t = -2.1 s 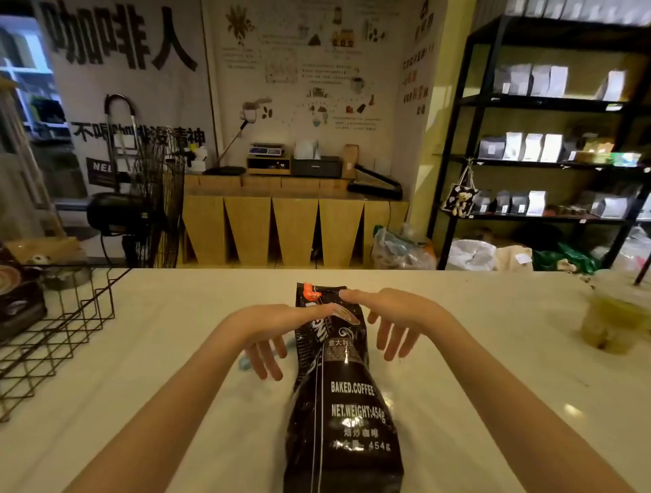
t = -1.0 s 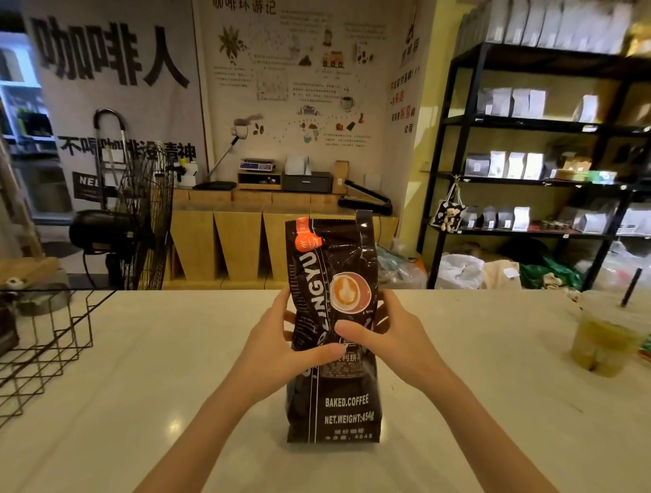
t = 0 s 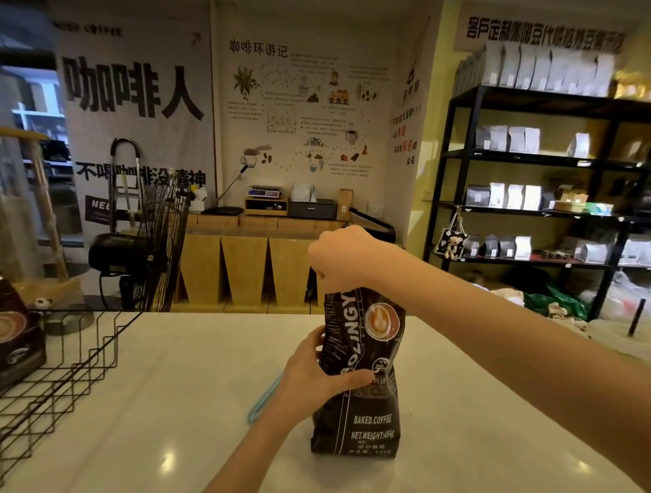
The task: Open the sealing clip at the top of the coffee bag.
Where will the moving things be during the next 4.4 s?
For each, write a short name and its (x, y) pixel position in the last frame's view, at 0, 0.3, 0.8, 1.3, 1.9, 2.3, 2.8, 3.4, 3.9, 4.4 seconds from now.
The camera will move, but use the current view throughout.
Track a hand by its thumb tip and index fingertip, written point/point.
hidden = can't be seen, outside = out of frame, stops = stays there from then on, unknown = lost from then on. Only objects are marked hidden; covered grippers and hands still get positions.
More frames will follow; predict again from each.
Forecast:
dark brown coffee bag: (359, 358) (367, 358) (378, 359) (385, 363) (386, 364) (398, 368) (399, 370) (381, 380) (370, 379) (341, 370)
left hand: (374, 369)/(333, 321) (338, 347)/(342, 335) (335, 341)/(353, 346) (395, 387)/(353, 328) (386, 362)/(364, 342) (390, 370)/(370, 342) (382, 369)/(369, 355) (363, 334)/(358, 339) (346, 335)/(347, 345) (312, 331)/(310, 330)
right hand: (317, 272)/(327, 270) (330, 274)/(340, 272) (349, 267)/(359, 263) (348, 271)/(357, 265) (362, 273)/(365, 270) (354, 275)/(388, 270) (389, 231)/(401, 250) (321, 238)/(336, 235) (317, 235)/(332, 229) (373, 353)/(364, 354)

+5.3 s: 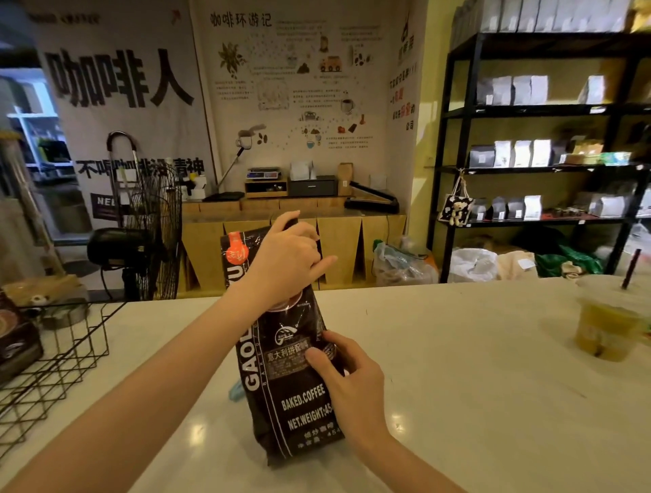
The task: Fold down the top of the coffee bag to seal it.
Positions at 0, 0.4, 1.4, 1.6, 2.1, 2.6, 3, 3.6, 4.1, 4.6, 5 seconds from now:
dark brown coffee bag: (286, 348) (277, 347) (282, 355) (284, 355) (294, 349) (297, 348) (287, 344) (302, 338) (323, 342) stops
left hand: (337, 256)/(310, 271) (289, 225)/(279, 252) (334, 254)/(288, 270) (333, 252)/(289, 266) (357, 249)/(313, 268) (353, 246)/(310, 265) (329, 239)/(288, 261) (357, 244)/(315, 264) (349, 264)/(328, 222) (298, 312)/(287, 290) (305, 313)/(298, 293)
right hand: (309, 351)/(318, 331) (308, 356)/(311, 336) (320, 329)/(311, 367) (324, 334)/(325, 377) (318, 329)/(304, 341) (325, 329)/(305, 341) (310, 343)/(311, 331) (325, 340)/(330, 339) (350, 343)/(363, 344) (352, 306)/(349, 294) (350, 301)/(351, 276)

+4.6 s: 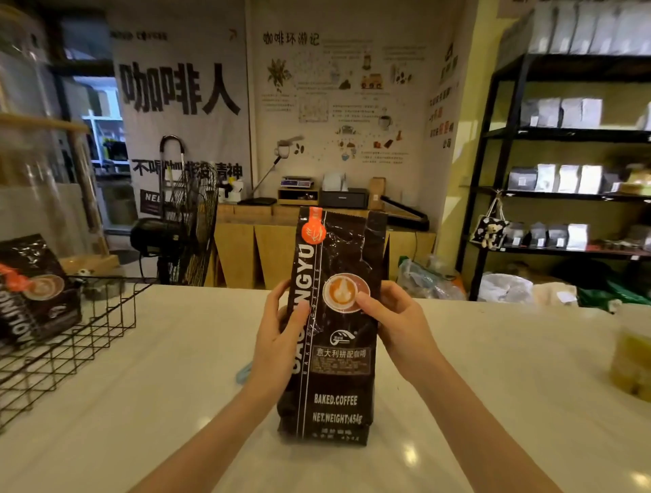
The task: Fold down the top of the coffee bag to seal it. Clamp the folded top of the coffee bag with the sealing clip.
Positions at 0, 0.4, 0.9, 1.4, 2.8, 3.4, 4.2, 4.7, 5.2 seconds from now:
dark brown coffee bag: (334, 327) (331, 330) (328, 333) (329, 331) (328, 355) (330, 359) (331, 360) (331, 363) (327, 365)
light blue sealing clip: (244, 374) (244, 374) (244, 374) (244, 374) (244, 374) (244, 374) (272, 344) (308, 260) (329, 280)
left hand: (306, 299)/(298, 277) (312, 299)/(309, 283) (303, 258)/(316, 270) (298, 252)/(288, 221) (301, 270)/(315, 273) (305, 266)/(314, 275) (262, 355)/(260, 354) (274, 278)/(285, 274) (304, 284)/(304, 258)
right hand: (359, 298)/(358, 288) (357, 294)/(362, 271) (337, 282)/(341, 273) (374, 255)/(369, 239) (357, 274)/(350, 266) (357, 270)/(349, 273) stops

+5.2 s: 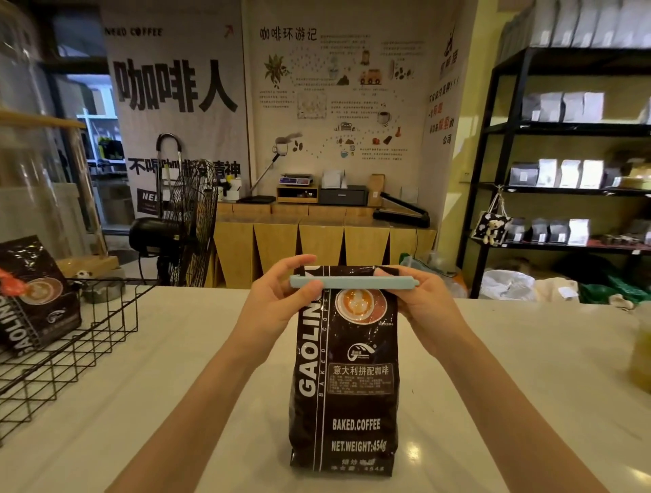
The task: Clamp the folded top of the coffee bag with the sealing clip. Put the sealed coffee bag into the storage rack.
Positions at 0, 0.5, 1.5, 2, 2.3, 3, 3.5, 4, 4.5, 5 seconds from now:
dark brown coffee bag: (346, 371) (345, 370) (346, 373) (349, 380) (350, 382) (347, 376) (331, 359) (132, 254) outside outside
light blue sealing clip: (353, 283) (352, 282) (357, 285) (374, 286) (377, 290) (364, 290) (334, 274) (90, 159) outside outside
left hand: (319, 285)/(319, 259) (319, 287)/(321, 252) (326, 278)/(319, 232) (393, 284)/(390, 266) (397, 287)/(397, 267) (349, 328)/(286, 272) (318, 352)/(299, 312) (112, 252)/(101, 222) outside outside
right hand: (375, 272)/(367, 274) (404, 243)/(379, 240) (392, 281)/(388, 270) (396, 288)/(385, 268) (400, 289)/(386, 273) (395, 293)/(392, 276) (336, 348)/(342, 311) (122, 243)/(173, 216) outside outside

